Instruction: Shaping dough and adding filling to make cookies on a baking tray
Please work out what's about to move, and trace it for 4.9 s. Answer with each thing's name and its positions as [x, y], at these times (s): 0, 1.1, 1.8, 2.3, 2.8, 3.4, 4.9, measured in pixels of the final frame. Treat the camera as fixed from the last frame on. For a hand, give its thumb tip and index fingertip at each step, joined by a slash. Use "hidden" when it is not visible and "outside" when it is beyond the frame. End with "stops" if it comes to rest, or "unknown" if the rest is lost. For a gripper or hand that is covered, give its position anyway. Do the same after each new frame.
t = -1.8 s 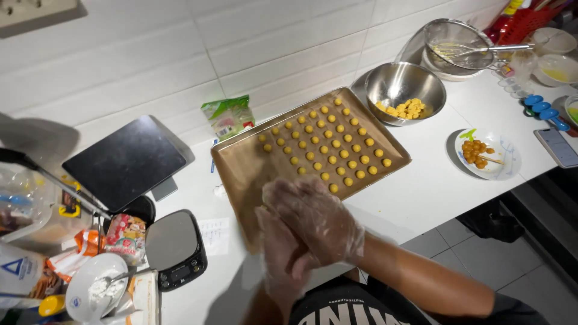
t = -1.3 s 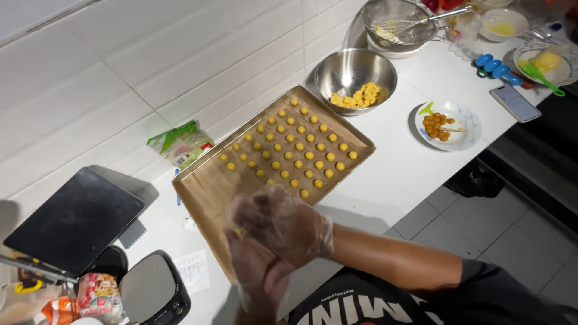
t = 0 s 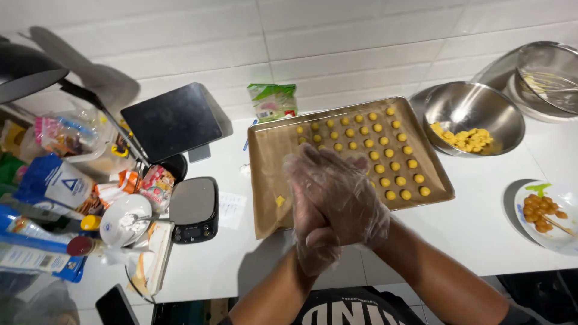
left hand: [277, 179]/[337, 167] [250, 187]/[268, 199] [277, 176]/[302, 160] [291, 169]/[332, 161] [290, 173]/[327, 163] [294, 175]/[321, 168] [287, 175]/[302, 148]
right hand: [310, 252]/[291, 179] [265, 278]/[227, 203] [298, 251]/[273, 183] [319, 215]/[305, 194] [309, 215]/[296, 209] [315, 217]/[311, 217] [340, 202]/[332, 182]

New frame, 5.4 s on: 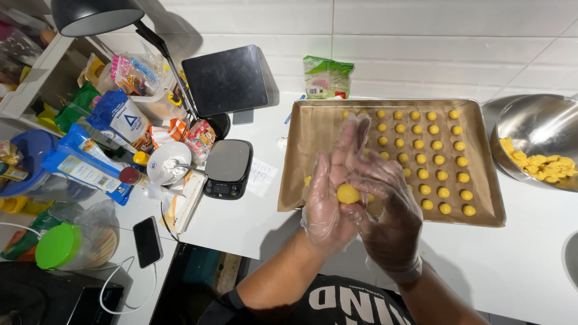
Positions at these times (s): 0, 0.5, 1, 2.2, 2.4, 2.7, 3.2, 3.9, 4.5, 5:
yellow dough ball: [348, 193] [343, 180] [353, 195] hidden hidden hidden [337, 199] [300, 209] [318, 210] [348, 171]
left hand: [322, 152]/[355, 123] [333, 141]/[366, 128] [331, 140]/[358, 149] [322, 159]/[373, 128] [347, 217]/[353, 148] [320, 210]/[344, 152] [337, 161]/[365, 155] [290, 158]/[321, 159] [302, 179]/[330, 170] [307, 164]/[327, 161]
right hand: [344, 198]/[355, 186] [377, 199]/[378, 168] [347, 206]/[339, 186] [337, 251]/[321, 171] [406, 218]/[405, 165] [316, 256]/[304, 181] [386, 226]/[398, 176] [283, 225]/[284, 195] [308, 211]/[299, 189] [343, 173]/[339, 164]

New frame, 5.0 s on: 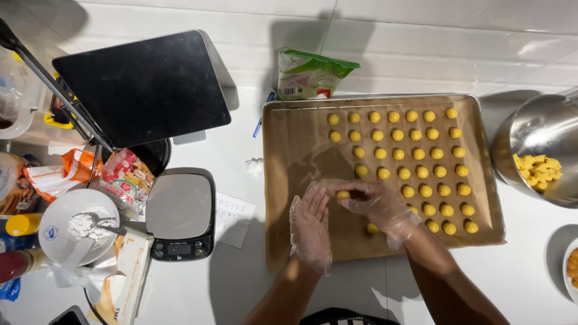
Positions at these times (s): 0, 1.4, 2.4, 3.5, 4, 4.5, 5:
yellow dough ball: [343, 196] [339, 159] [339, 153] stops
left hand: [296, 199]/[315, 184] [338, 164]/[333, 155] outside/[239, 180] unknown
right hand: [341, 204]/[333, 190] [343, 159]/[345, 151] outside outside [467, 153]/[468, 146] outside/[561, 156] outside

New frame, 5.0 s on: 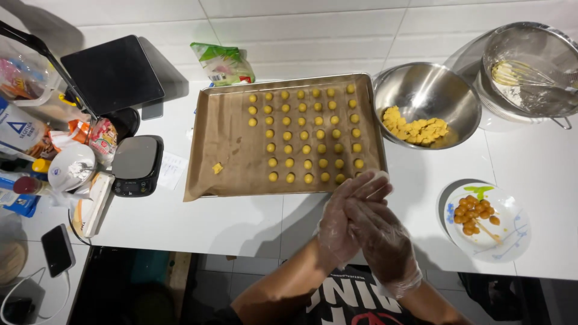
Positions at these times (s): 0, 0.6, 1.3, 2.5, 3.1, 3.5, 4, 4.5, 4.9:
larger piece of yellow dough: hidden hidden [320, 228] [331, 220] [321, 228] [327, 226] [322, 229] [318, 232] [325, 240]
small scrap of yellow dough: hidden hidden hidden [340, 201] [330, 209] [335, 207] [327, 202] [345, 196] [354, 201]
left hand: [354, 179]/[374, 175] [320, 191]/[350, 183] [312, 192]/[349, 187] [330, 193]/[354, 183] [322, 201]/[349, 188] [320, 195]/[351, 184] [281, 201]/[343, 186] [326, 193]/[356, 178] [324, 196]/[369, 183]
right hand: [357, 221]/[354, 205] [325, 234]/[321, 223] [344, 212]/[336, 211] [338, 220]/[330, 214] [350, 205]/[333, 204] [347, 205]/[338, 201] [319, 247]/[309, 236] [322, 228]/[329, 187] [331, 232]/[337, 203]

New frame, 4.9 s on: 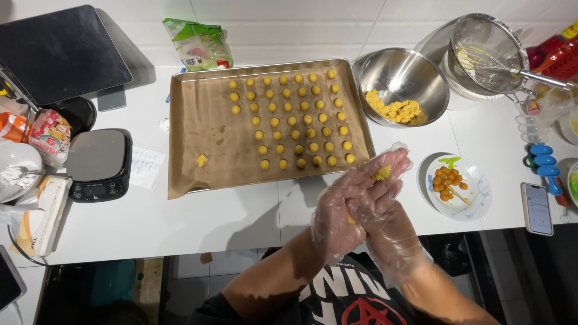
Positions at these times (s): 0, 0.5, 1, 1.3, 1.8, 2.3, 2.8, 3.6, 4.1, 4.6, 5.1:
larger piece of yellow dough: [350, 216] [351, 206] [345, 211] [345, 207] [337, 207] [332, 211] [348, 220] [341, 219] [344, 222] [340, 224] [344, 219]
small scrap of yellow dough: [383, 172] [374, 169] [369, 171] [366, 168] [358, 169] [353, 176] [369, 186] [343, 183] [344, 186] [340, 189] [345, 185]
small wooden pick: [460, 195] [460, 195] [460, 195] [460, 195] [460, 195] [460, 195] [460, 195] [439, 197] [444, 199] [441, 197] [446, 197]
left hand: [354, 170]/[393, 155] [340, 163]/[383, 151] [332, 168]/[376, 154] [330, 166]/[373, 151] [318, 168]/[365, 153] [312, 171]/[358, 160] [326, 176]/[375, 170] [324, 185]/[338, 167] [320, 191]/[343, 171] [315, 195]/[340, 175] [321, 188]/[343, 171]
right hand: [354, 208]/[350, 181] [344, 206]/[336, 187] [352, 208]/[341, 197] [348, 202]/[337, 189] [342, 200]/[338, 198] [327, 209]/[324, 201] [373, 219]/[366, 192] [452, 210]/[452, 206] [451, 210]/[453, 215] [449, 203]/[446, 202] [440, 211]/[445, 211]

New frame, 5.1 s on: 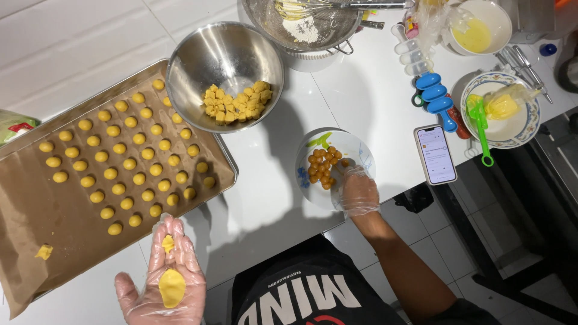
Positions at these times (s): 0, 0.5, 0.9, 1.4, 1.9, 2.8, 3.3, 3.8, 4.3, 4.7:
larger piece of yellow dough: [172, 288] [196, 270] [215, 254] [236, 252] [232, 252] [240, 243] [220, 266] outside outside outside
small scrap of yellow dough: [168, 243] [197, 227] [220, 213] [245, 207] [238, 206] [246, 197] [210, 232] [176, 266] outside outside
small wooden pick: [339, 172] [334, 179] [330, 184] [269, 245] hidden hidden hidden hidden hidden hidden
orange-brown filling ball: [346, 162] [345, 162] [320, 173] [241, 248] [231, 251] [237, 243] [218, 269] outside outside outside
left hand: [122, 271]/[163, 226] [152, 250]/[193, 211] [176, 230]/[219, 197] [190, 219]/[252, 181] [184, 220]/[249, 177] [201, 209]/[248, 179] [177, 227]/[210, 198] [37, 298]/[93, 248] [4, 324]/[92, 290] outside/[56, 310]
right hand: [354, 177]/[360, 176] [352, 178]/[352, 179] [341, 194]/[338, 194] [294, 249]/[281, 242] [291, 247]/[252, 245] [307, 194]/[305, 174] [251, 215]/[243, 203] [178, 263]/[177, 256] outside/[62, 322] outside

